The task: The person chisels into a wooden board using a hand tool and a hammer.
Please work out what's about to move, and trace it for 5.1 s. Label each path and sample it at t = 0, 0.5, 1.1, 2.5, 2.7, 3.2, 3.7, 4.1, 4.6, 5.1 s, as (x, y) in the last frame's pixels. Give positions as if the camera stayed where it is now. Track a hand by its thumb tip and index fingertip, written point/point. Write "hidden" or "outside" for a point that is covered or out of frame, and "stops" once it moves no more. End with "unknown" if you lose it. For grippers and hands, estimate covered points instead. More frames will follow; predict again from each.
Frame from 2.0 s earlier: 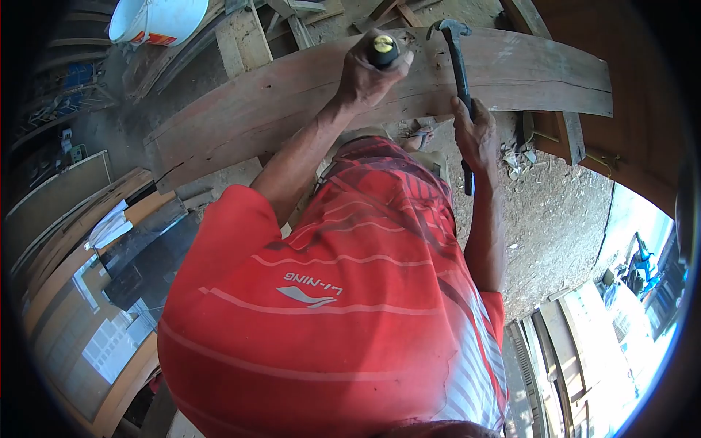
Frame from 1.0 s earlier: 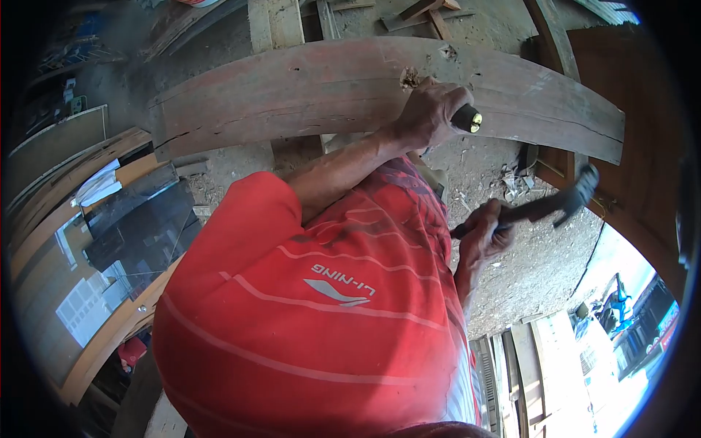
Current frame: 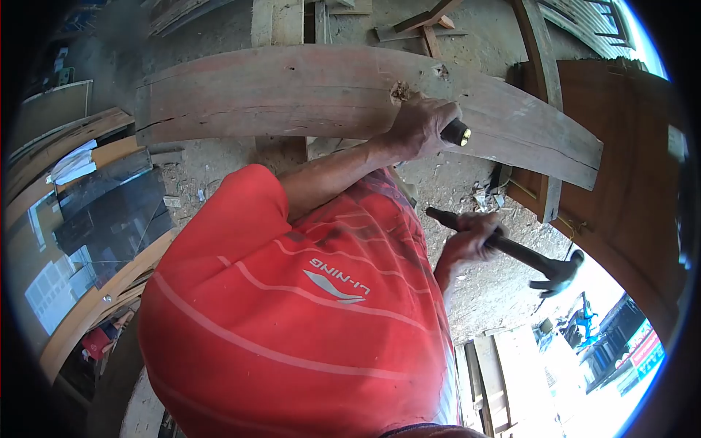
claw hammer: (513, 249) (493, 231) (473, 190) (449, 186) (464, 188) (471, 225) (484, 204) (488, 203) (509, 259) (473, 282)
chisel with black and yellow handle: (442, 123) (442, 124) (436, 131) (412, 86) (423, 112) (422, 138) (391, 65) (406, 85) (416, 119) (416, 127)
left hand: (453, 137)/(452, 122) (453, 139)/(452, 122) (462, 152)/(463, 144) (434, 80)/(426, 79) (443, 142)/(432, 118) (438, 151)/(433, 133) (414, 54)/(406, 56) (434, 104)/(421, 93) (433, 140)/(423, 121) (431, 144)/(425, 126)
right hand: (491, 218)/(489, 218) (462, 197)/(455, 210) (447, 195)/(441, 209) (430, 196)/(430, 206) (439, 196)/(440, 206) (440, 206)/(445, 214) (439, 194)/(441, 202) (444, 190)/(440, 204) (465, 207)/(466, 212) (460, 218)/(454, 221)

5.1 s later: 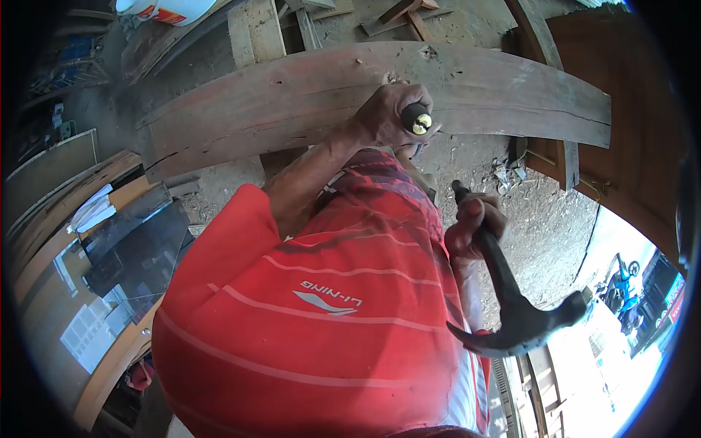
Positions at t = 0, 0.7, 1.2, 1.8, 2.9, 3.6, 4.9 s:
claw hammer: (498, 268) (479, 165) (472, 165) (461, 155) (451, 148) (501, 97) (431, 92)
chisel with black and yellow handle: (413, 115) (402, 124) (371, 55) (376, 56) (372, 49) (379, 49) (373, 63)
left hand: (432, 130)/(422, 113) (424, 159)/(417, 159) (366, 19)/(367, 35) (381, 19)/(380, 26) (386, 29)/(384, 31) (409, 53)/(397, 45) (398, 82)/(394, 66)
right hand: (474, 203)/(469, 206) (454, 171)/(454, 184) (450, 174)/(452, 189) (442, 168)/(445, 182) (437, 166)/(441, 179) (468, 113)/(482, 123) (442, 117)/(457, 122)

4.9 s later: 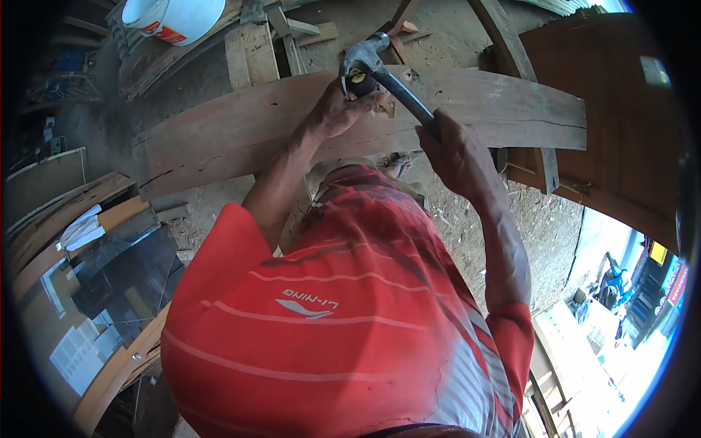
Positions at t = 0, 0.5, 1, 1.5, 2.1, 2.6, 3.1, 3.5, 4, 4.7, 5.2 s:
claw hammer: (414, 107) (441, 106) (467, 125) (446, 136) (428, 148) (416, 141) (431, 145) (449, 150) (451, 141) (492, 183) (486, 191)
chisel with black and yellow handle: (361, 84) (352, 82) (358, 75) (360, 80) (313, 62) (326, 70) (328, 69) (330, 70) (347, 112) (351, 98) (340, 3)
long wide wooden board: (366, 117) (366, 117) (366, 117) (366, 117) (366, 117) (366, 117) (366, 117) (366, 117) (361, 115) (374, 91) (357, 44)
left hand: (384, 101)/(380, 87) (362, 91)/(365, 80) (374, 77)/(368, 65) (370, 74)/(364, 70) (335, 61)/(316, 50) (340, 71)/(326, 58) (342, 71)/(327, 59) (342, 74)/(327, 61) (351, 117)/(344, 101) (343, 119)/(362, 86) (356, 25)/outside
right hand: (425, 129)/(438, 133) (429, 126)/(439, 136) (451, 135)/(455, 150) (435, 150)/(434, 162) (424, 171)/(421, 179) (413, 166)/(416, 174) (418, 169)/(418, 175) (431, 175)/(425, 175) (442, 167)/(437, 175) (483, 199)/(464, 203) (481, 201)/(463, 207)

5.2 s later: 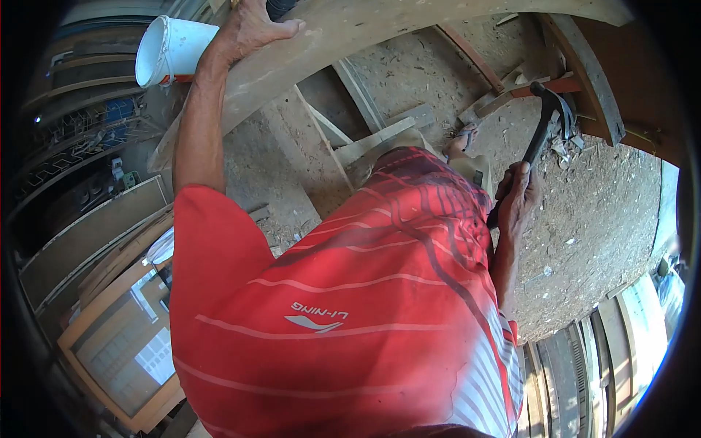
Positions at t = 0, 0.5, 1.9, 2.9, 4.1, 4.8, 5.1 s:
claw hammer: (532, 151) (514, 141) (477, 146) (461, 133) (469, 114) (483, 130) (456, 96)
chisel with black and yellow handle: (279, 7) outside outside (364, 120) hidden hidden hidden
long wide wooden board: (340, 27) (335, 14) (332, 13) (382, 89) (376, 92) stops
left hand: (304, 18)/outside outside outside (376, 124)/(363, 108) (318, 68)/(302, 63) (310, 69)/(297, 68) (312, 69)/(297, 67)
right hand: (527, 164)/(510, 173) (506, 159)/(499, 174) (476, 165)/(479, 165) (449, 155)/(457, 151) (445, 160)/(451, 143) (452, 165)/(449, 149) (450, 124)/(448, 131)

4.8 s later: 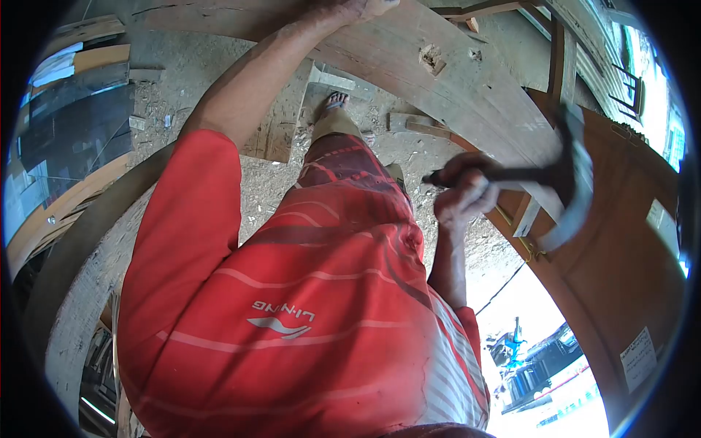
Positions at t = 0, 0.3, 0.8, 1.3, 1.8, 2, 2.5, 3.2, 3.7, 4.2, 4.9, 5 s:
claw hammer: (515, 176) (540, 153) (541, 143) (568, 148) (552, 104) (600, 160) (500, 170) (490, 169) (490, 139) (483, 110) (490, 119) (490, 118)
chisel with black and yellow handle: hidden hidden outside outside outside outside (438, 20) (451, 27) (449, 32) (448, 35) stops
left hand: outside outside outside outside outside outside (437, 38)/(436, 16) (450, 47)/(454, 37) (442, 48)/(456, 36) (440, 52)/(452, 39) stops
right hand: (480, 178)/(463, 158) (527, 164)/(497, 155) (515, 156)/(489, 148) (567, 156)/(524, 146) (551, 117)/(520, 132) (593, 162)/(563, 155) (493, 167)/(481, 173) (480, 161)/(468, 171) (474, 138)/(463, 154) (465, 121)/(469, 133) (476, 135)/(480, 144) (477, 135)/(480, 145)

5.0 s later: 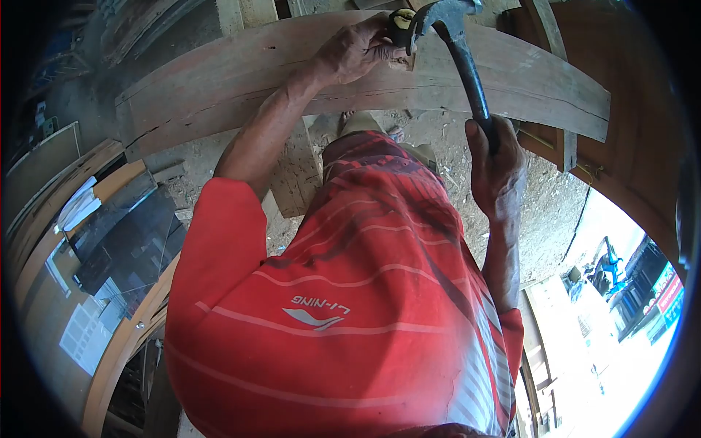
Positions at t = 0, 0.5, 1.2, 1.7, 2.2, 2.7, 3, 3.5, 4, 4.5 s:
claw hammer: (475, 96) (474, 95) (474, 105) (506, 104) (504, 130) (491, 129) (482, 112) (476, 97) (504, 131) (490, 129)
chisel with black and yellow handle: (401, 30) (399, 30) (402, 45) (401, 34) (390, 31) (394, 32) (400, 35) (404, 38) (386, 21) (394, 31)
right hand: (470, 122)/(479, 127) (469, 120)/(478, 125) (469, 137)/(480, 133) (482, 138)/(494, 142) (490, 144)/(488, 160) (479, 144)/(480, 156) (478, 134)/(485, 135) (469, 128)/(481, 131) (488, 152)/(488, 162) (476, 153)/(479, 160)

